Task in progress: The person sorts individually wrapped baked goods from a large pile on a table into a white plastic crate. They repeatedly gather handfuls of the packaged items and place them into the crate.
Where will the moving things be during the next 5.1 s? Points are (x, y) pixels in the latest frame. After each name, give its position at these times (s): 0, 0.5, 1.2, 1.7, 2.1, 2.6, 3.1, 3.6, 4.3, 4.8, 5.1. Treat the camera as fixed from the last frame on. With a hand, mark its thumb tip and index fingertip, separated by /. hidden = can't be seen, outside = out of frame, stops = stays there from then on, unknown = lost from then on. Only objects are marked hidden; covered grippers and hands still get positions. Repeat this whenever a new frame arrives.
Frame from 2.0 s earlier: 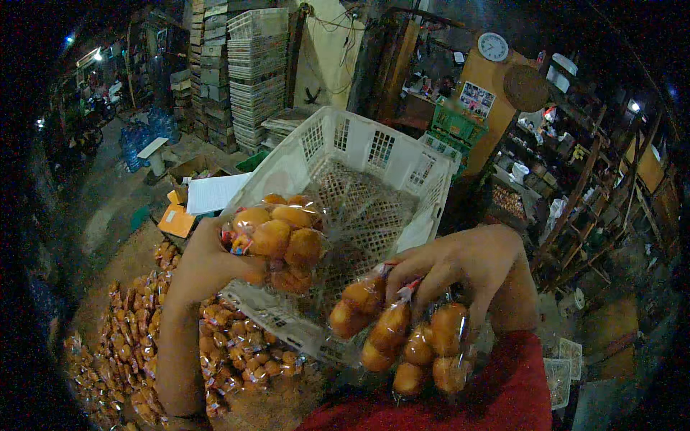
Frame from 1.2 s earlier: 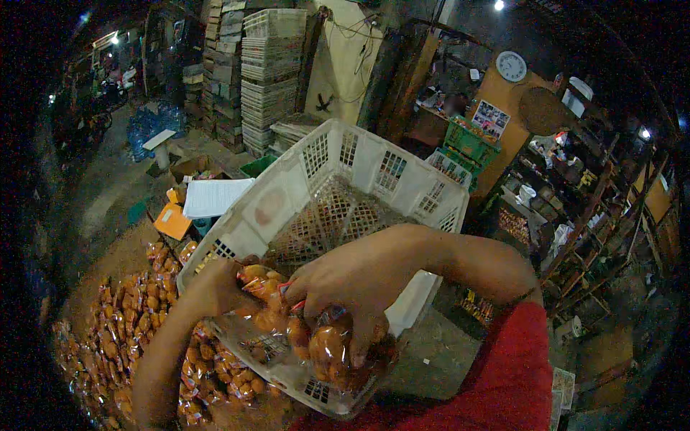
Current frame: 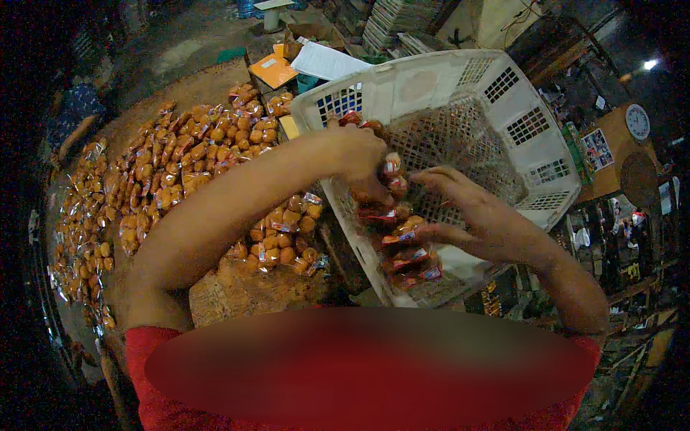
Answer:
left hand: (371, 187)/(368, 165) (333, 131)/(329, 124) (246, 240)/(241, 220) (192, 260)/(172, 231) (187, 267)/(169, 240) (168, 260)/(147, 249) (202, 283)/(185, 271) (175, 297)/(157, 283) (197, 333)/(183, 316) (197, 313)/(179, 301) (201, 323)/(188, 311)
right hand: (424, 235)/(412, 196) (410, 128)/(390, 149) (354, 135)/(360, 85) (229, 263)/(255, 238) (244, 230)/(269, 201) (232, 242)/(248, 212) (222, 249)/(228, 222) (190, 275)/(189, 249) (217, 326)/(198, 309) (253, 328)/(250, 309) (274, 296)/(270, 280)

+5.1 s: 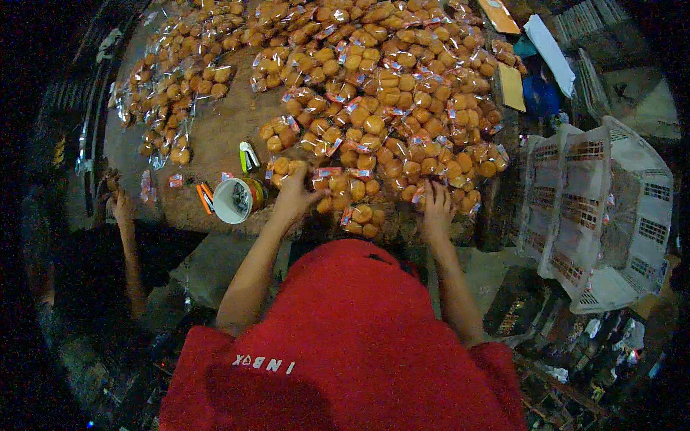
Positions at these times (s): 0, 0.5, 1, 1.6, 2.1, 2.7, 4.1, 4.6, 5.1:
bunch of wrapped bun packs: (332, 194) (327, 212) (317, 220) (315, 225) (311, 203) (367, 223) (329, 221) (326, 209) (334, 228)
bunch of wrapped bun packs: hidden hidden hidden (445, 201) (444, 209) (410, 222) (405, 183) (390, 177) (393, 174)
left hand: (327, 192)/(312, 173) (362, 181)/(342, 164) (324, 178)/(316, 156) (306, 233)/(311, 215) (306, 211)/(300, 191) (373, 227)/(361, 216) (333, 240)/(322, 222) (331, 233)/(320, 203) (330, 228)/(322, 211)
right hand: (419, 203)/(428, 186) (394, 188)/(428, 175) (419, 197)/(427, 177) (444, 209)/(450, 181) (442, 215)/(453, 201) (415, 236)/(420, 212) (412, 198)/(408, 170) (382, 188)/(388, 165) (300, 195)/(297, 178)

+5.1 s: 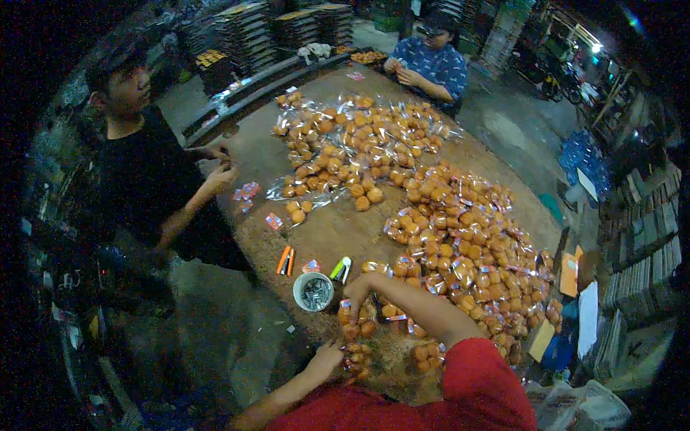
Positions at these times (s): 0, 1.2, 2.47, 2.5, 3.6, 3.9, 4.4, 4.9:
bunch of wrapped bun packs: (355, 361) (364, 348) (572, 420) (572, 421) (582, 417) stops
bunch of wrapped bun packs: (427, 356) (429, 385) outside stops
single wrapped bun pack: hidden hidden hidden hidden (481, 306) (422, 333) (521, 416) hidden
left hand: (355, 360)/(358, 344) (341, 356)/(363, 348) (563, 415)/(573, 402) (561, 416)/(572, 402) (493, 318)/(484, 309) (419, 356)/(415, 334) (493, 414)/(511, 379) (592, 406)/(598, 390)
right hand: (357, 324)/(360, 309) (417, 414)/(434, 399) outside unknown

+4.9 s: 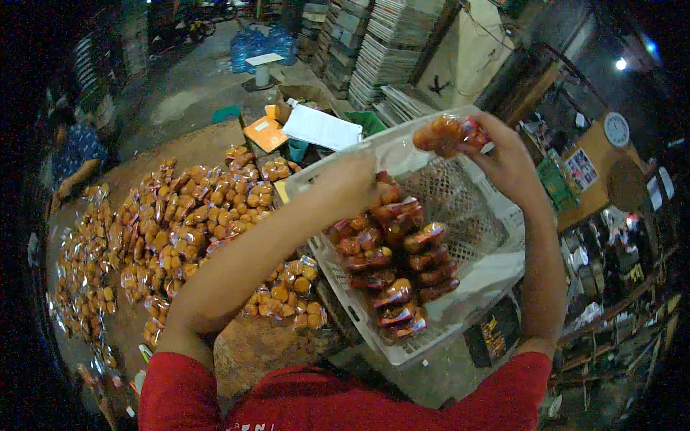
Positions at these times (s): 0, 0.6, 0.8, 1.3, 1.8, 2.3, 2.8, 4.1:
single wrapped bun pack: (448, 136) (380, 186) (380, 185) (379, 185) (379, 185) hidden hidden hidden
left hand: (382, 184)/(369, 167) (374, 213)/(381, 199) (374, 217)/(378, 201) (368, 194)/(369, 183) (214, 307)/(198, 292) (205, 329)/(187, 313) (178, 316)/(165, 307) (215, 392)/(193, 388)
right hand: (471, 144)/(468, 119) (383, 183)/(376, 179) (388, 192)/(374, 178) (421, 166)/(397, 190) (420, 268)/(413, 237) (261, 301)/(279, 287) (205, 304)/(204, 283) (185, 311)/(177, 293)

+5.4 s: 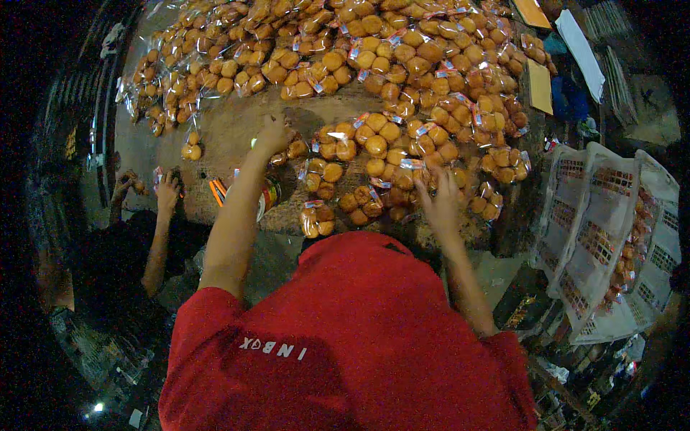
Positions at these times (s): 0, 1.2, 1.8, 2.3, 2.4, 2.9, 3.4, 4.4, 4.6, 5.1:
bunch of wrapped bun packs: (317, 220) (324, 224) (321, 223) (331, 181) (330, 181) (329, 202) (356, 217) (392, 157) (383, 198) (369, 208)
bunch of wrapped bun packs: (402, 205) (418, 213) (400, 180) (414, 210) (409, 203) (407, 222) (450, 184) (453, 222) (459, 224) (453, 221)
left hand: (294, 132)/(281, 115) (321, 237)/(318, 213) (322, 240)/(308, 221) (334, 189)/(325, 171) (331, 185)/(321, 174) (322, 213)/(322, 182) (353, 209)/(363, 199) (388, 166)/(385, 158) (389, 210)/(375, 190) (376, 223)/(364, 205)
right hand: (419, 185)/(437, 170) (427, 212)/(424, 197) (397, 189)/(409, 175) (417, 239)/(416, 212) (416, 217)/(408, 193) (415, 231)/(422, 210) (464, 197)/(453, 182) (449, 238)/(466, 212) (452, 235)/(467, 208) (444, 230)/(460, 212)

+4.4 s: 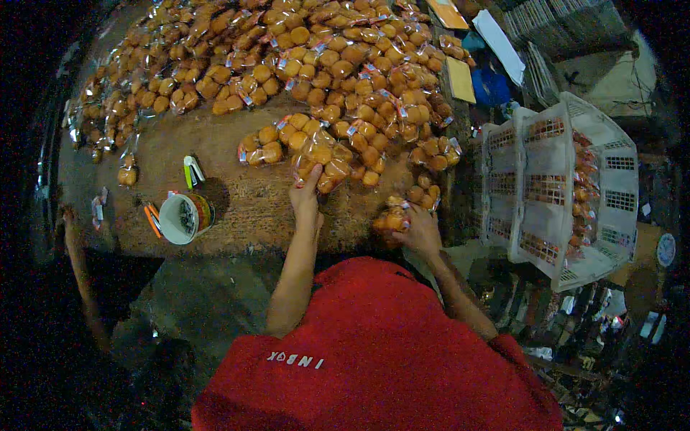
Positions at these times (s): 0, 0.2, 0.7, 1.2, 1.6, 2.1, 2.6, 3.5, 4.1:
bunch of wrapped bun packs: (320, 159) (315, 200) (303, 216) (263, 229) (250, 206) (596, 131) (571, 158) (594, 173) (586, 179)
bunch of wrapped bun packs: (391, 219) (398, 219) (391, 215) (307, 150) (309, 171) (571, 296) (611, 235) (592, 236) (592, 236)
left hand: (318, 168)/(313, 162) (323, 209)/(307, 193) (312, 230)/(298, 213) (253, 230)/(256, 222) (249, 228)/(244, 210) (584, 152)/(582, 106) (577, 173)/(569, 146) (595, 165)/(592, 150) (606, 168)/(607, 154)
right hand: (391, 236)/(403, 207) (394, 232)/(403, 203) (384, 227)/(397, 206) (303, 164)/(303, 145) (318, 194)/(313, 162) (547, 338)/(568, 310) (604, 250)/(603, 228) (614, 153)/(590, 137) (610, 162)/(581, 166)

